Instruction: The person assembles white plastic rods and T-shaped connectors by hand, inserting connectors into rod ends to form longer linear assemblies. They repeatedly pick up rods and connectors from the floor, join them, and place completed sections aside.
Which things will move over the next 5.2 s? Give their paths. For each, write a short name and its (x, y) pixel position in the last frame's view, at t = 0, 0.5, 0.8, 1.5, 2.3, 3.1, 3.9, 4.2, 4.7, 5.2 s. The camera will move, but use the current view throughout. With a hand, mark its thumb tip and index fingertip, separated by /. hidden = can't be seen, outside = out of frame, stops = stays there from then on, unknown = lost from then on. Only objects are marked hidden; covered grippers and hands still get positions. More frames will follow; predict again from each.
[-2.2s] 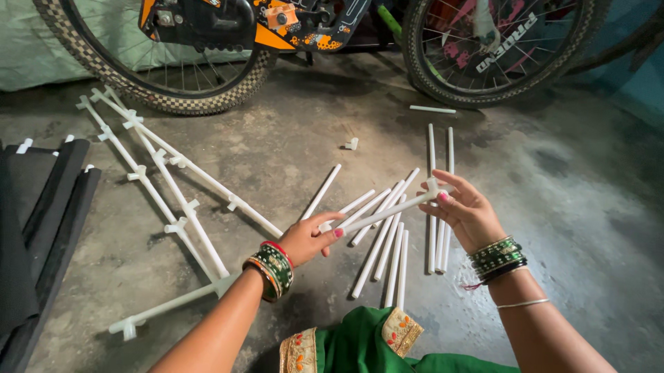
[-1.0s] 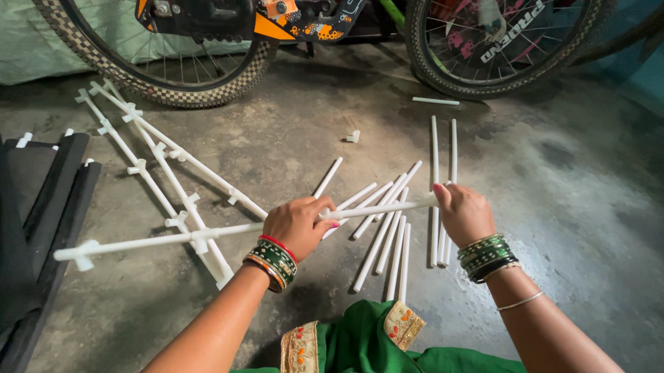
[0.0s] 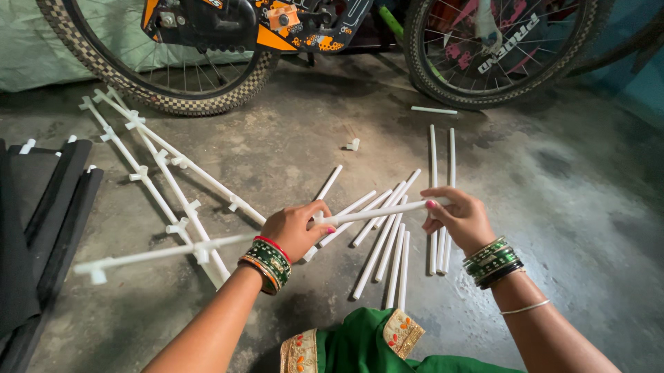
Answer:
white rod assembly with connectors: (261, 235) (260, 234) (265, 238) (260, 238) (264, 246) (269, 247) (270, 249) (269, 247) (269, 253) (265, 251)
long, slightly curved white rod: (452, 184) (452, 184) (452, 184) (452, 184) (453, 185) (474, 150) (497, 137) (495, 117) (476, 127) (490, 149)
left hand: (335, 228)/(325, 220) (334, 225)/(323, 218) (334, 225)/(325, 218) (332, 227)/(322, 219) (325, 225)/(323, 212) (322, 224)/(323, 210) (321, 225)/(320, 211) (322, 224)/(322, 213) (300, 225)/(305, 204) (303, 225)/(312, 208)
right hand: (429, 203)/(424, 195) (428, 195)/(425, 180) (432, 199)/(428, 180) (430, 191)/(420, 186) (444, 248)/(455, 244) (497, 208)/(502, 212) (550, 172)/(541, 164) (521, 159)/(521, 152) (504, 158)/(502, 154) (542, 186)/(527, 169)

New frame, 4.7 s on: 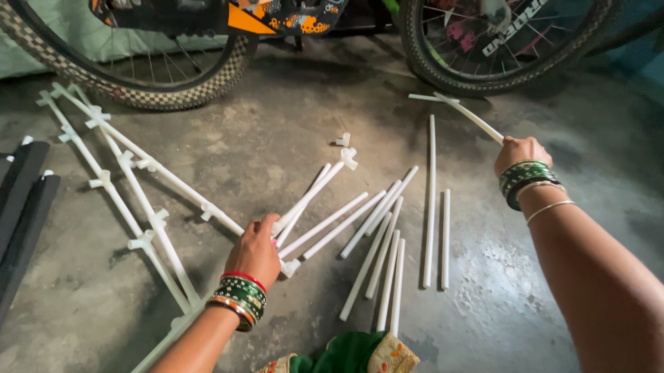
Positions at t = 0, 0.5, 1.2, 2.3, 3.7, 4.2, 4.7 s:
white rod assembly with connectors: (233, 278) (227, 278) (232, 277) (235, 276) (273, 218) (271, 230) (239, 250)
long, slightly curved white rod: (477, 121) (489, 146) (520, 152) (545, 170) (454, 178) stops
short white rod: (433, 98) (433, 98) (457, 146) (442, 163) (413, 152) (421, 166) (441, 167)
left hand: (270, 242)/(276, 217) (274, 244)/(283, 223) (278, 238)/(288, 216) (282, 237)/(291, 214) (313, 190)/(322, 175) (312, 200)/(318, 184) (288, 216)/(296, 198)
right hand: (509, 153)/(506, 148) (554, 191)/(536, 170) (600, 196)/(572, 173) outside/(642, 187) (414, 167)/(422, 159) (421, 187)/(430, 186) (471, 171)/(480, 167)

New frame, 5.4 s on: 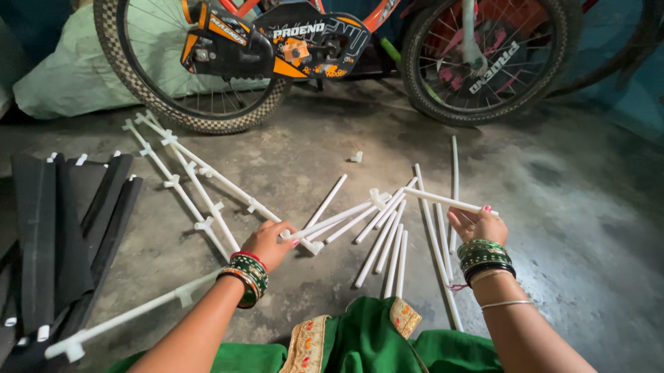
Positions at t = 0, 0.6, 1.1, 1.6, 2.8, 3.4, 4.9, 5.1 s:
white rod assembly with connectors: (237, 265) (238, 251) (244, 247) (250, 263) (209, 240) (202, 241) (200, 229) (202, 227)
short white rod: (449, 202) (434, 208) (431, 206) (421, 198) (389, 215) (385, 222) (385, 217) (382, 213)
left hand: (297, 240)/(294, 234) (291, 233)/(291, 227) (294, 234)/(294, 228) (297, 240)/(297, 230) (341, 235)/(343, 211) (338, 226)/(339, 220) (341, 223)/(342, 217) (339, 221)/(340, 214)
right hand: (485, 207)/(475, 207) (466, 209)/(460, 210) (464, 206)/(454, 208) (447, 199)/(448, 198) (417, 200)/(419, 201) (410, 212)/(407, 213) (413, 214)/(410, 213) (406, 212)/(403, 205)

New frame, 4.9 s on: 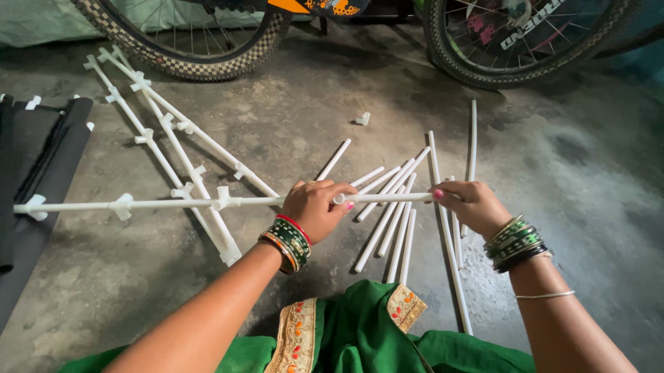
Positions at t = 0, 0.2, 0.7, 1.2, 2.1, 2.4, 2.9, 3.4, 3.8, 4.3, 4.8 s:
white rod assembly with connectors: (182, 203) (183, 201) (185, 188) (195, 192) (216, 184) (205, 170) (193, 183) (181, 189) (200, 205) (205, 177) (205, 189)
short white rod: (402, 197) (400, 193) (400, 195) (415, 208) (426, 224) (422, 222) (418, 226) (417, 224) (422, 222) (421, 236) (426, 231)
left hand: (352, 204)/(353, 196) (349, 200)/(351, 192) (348, 197)/(352, 190) (357, 207)/(358, 199) (341, 219)/(351, 193) (359, 229)/(353, 194) (357, 222)/(336, 214) (360, 207)/(335, 211) (363, 208)/(347, 209) (364, 219)/(343, 217) (370, 230)/(360, 191)
right hand: (436, 196)/(432, 193) (430, 195)/(426, 185) (425, 197)/(423, 200) (389, 207)/(392, 201) (381, 219)/(381, 210) (380, 219)/(381, 210) (372, 221)/(378, 214) (372, 217)/(382, 214) (377, 215)/(383, 210) (378, 223)/(383, 228) (370, 224)/(375, 217)

